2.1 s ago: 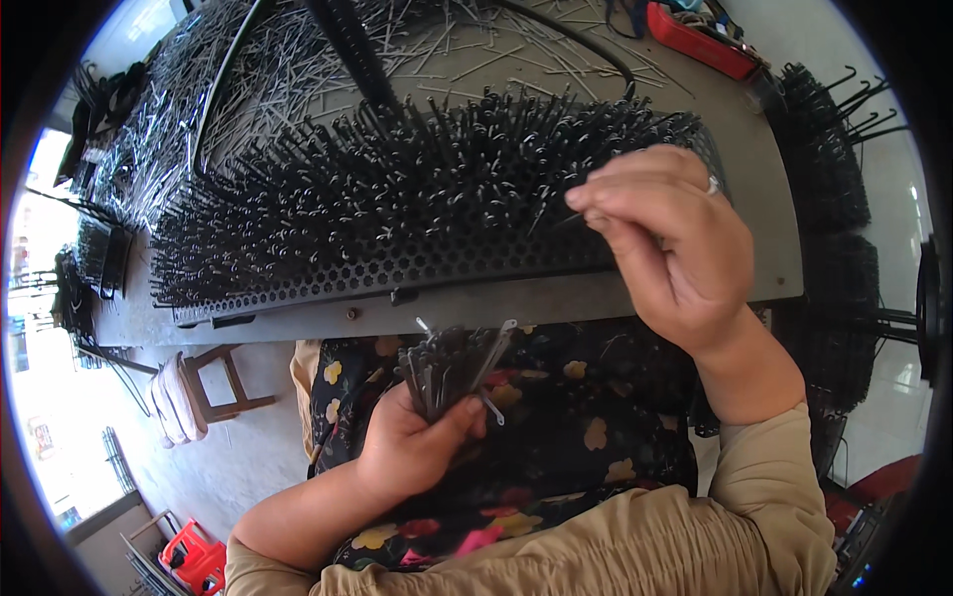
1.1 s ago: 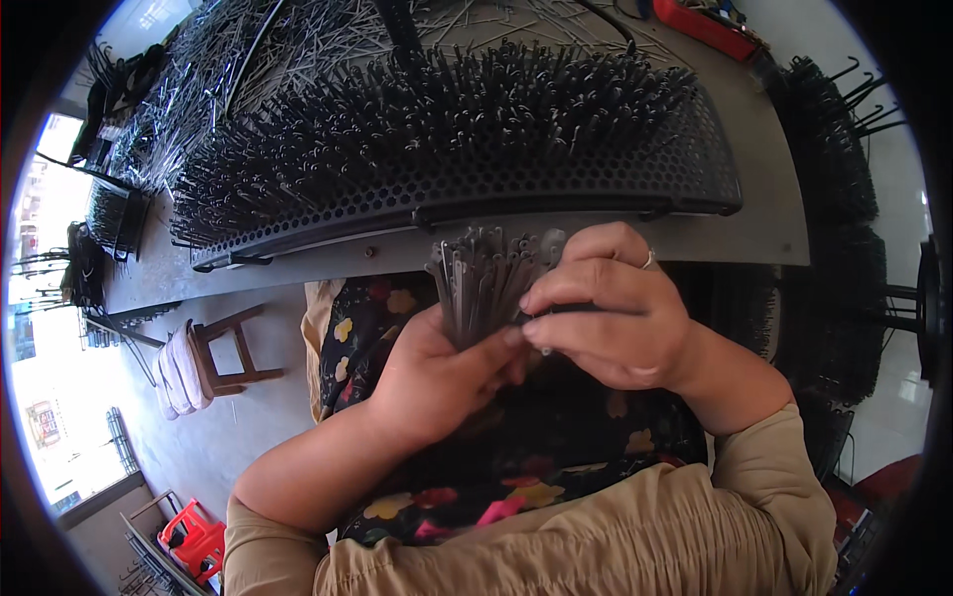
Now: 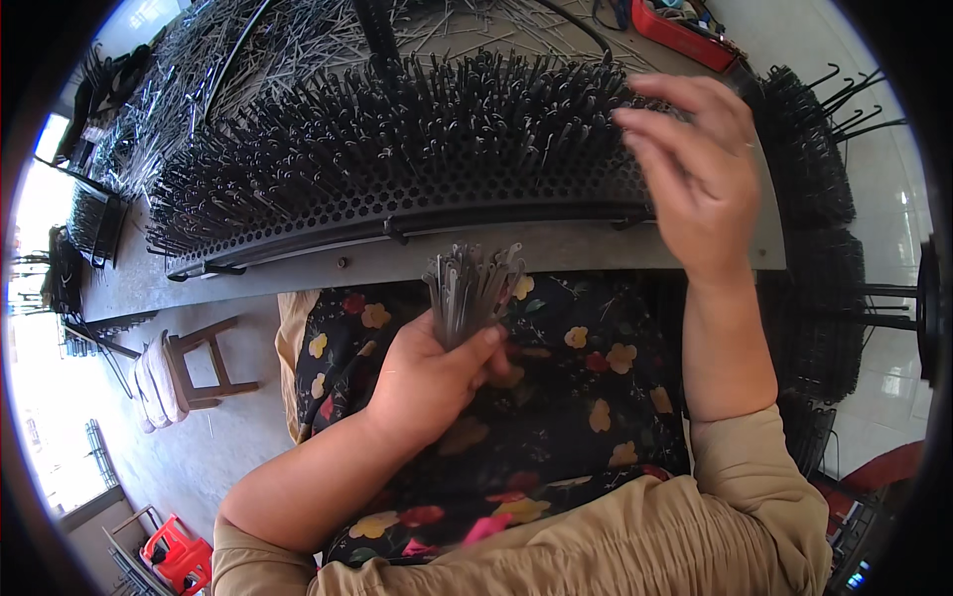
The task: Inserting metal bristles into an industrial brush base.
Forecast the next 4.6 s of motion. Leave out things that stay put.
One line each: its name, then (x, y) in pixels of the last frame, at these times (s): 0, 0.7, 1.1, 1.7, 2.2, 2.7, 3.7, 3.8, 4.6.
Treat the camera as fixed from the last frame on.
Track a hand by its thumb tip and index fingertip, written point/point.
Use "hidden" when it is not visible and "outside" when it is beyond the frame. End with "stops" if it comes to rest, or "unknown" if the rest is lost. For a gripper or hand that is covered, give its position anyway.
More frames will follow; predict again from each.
bundle of metal bristles: (469, 294) (446, 297) (459, 300) (468, 302) (456, 292) stops
thin metal bristle: hidden (501, 289) (602, 146) hidden hidden hidden hidden hidden hidden
thin metal bristle: hidden hidden hidden (509, 291) (623, 145) hidden hidden hidden hidden
right hand: (650, 126)/(639, 115) (531, 251)/(528, 236) (623, 127)/(646, 111) (530, 276)/(528, 250) (662, 120)/(677, 114) (568, 219)/(572, 204) (559, 238)/(566, 226) (539, 273)/(545, 261) (620, 165)/(626, 145)

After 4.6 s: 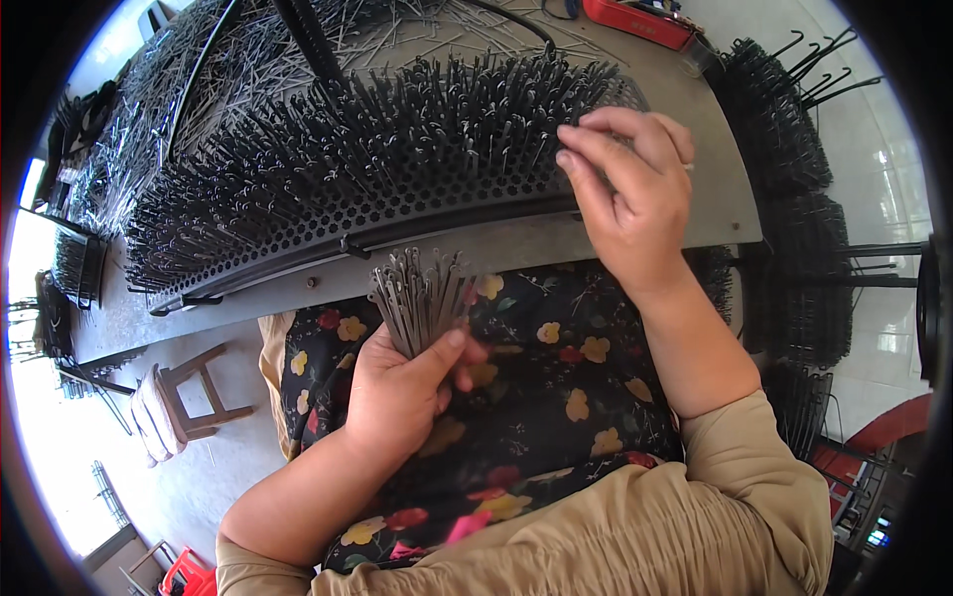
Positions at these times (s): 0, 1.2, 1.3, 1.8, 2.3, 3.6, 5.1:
bundle of metal bristles: (418, 301) (403, 301) (389, 300) (384, 293) (301, 321) (315, 319) (327, 317)
thin metal bristle: hidden (471, 291) (456, 291) (445, 285) (348, 213) hidden hidden
left hand: (457, 332)/(463, 319) (448, 328)/(449, 319) (437, 326)/(438, 317) (424, 323)/(428, 315) (345, 345)/(354, 333) (353, 344)/(357, 323) (360, 346)/(364, 317)
right hand: (572, 158)/(574, 137) (582, 183)/(585, 163) (611, 145)/(605, 116) (617, 133)/(611, 112) (346, 200)/(346, 156) (336, 156)/(341, 114) (361, 172)/(359, 130)

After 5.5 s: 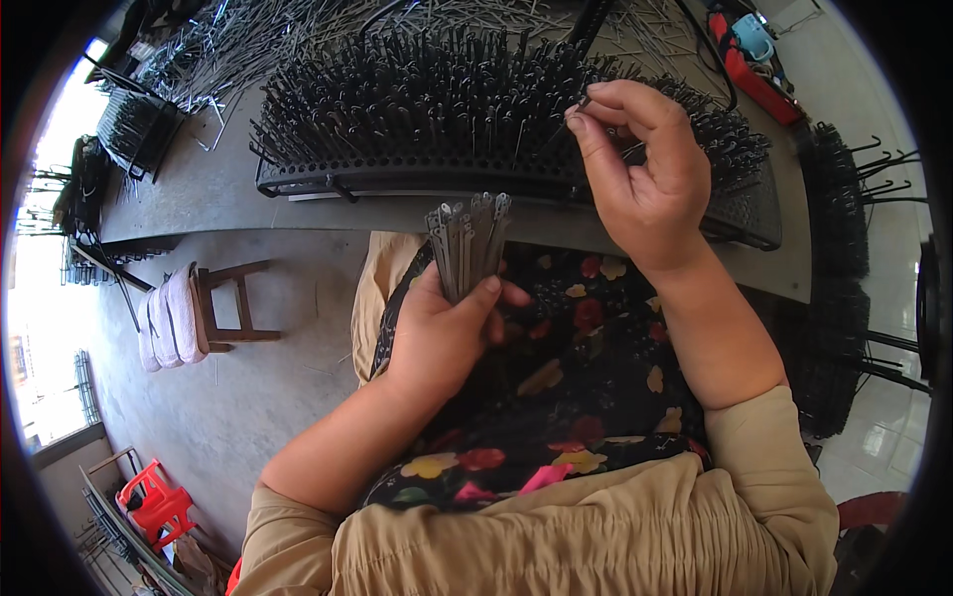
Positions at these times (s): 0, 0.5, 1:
right hand: (580, 117)/(591, 94) (549, 177)/(551, 152) (538, 243)/(538, 215)

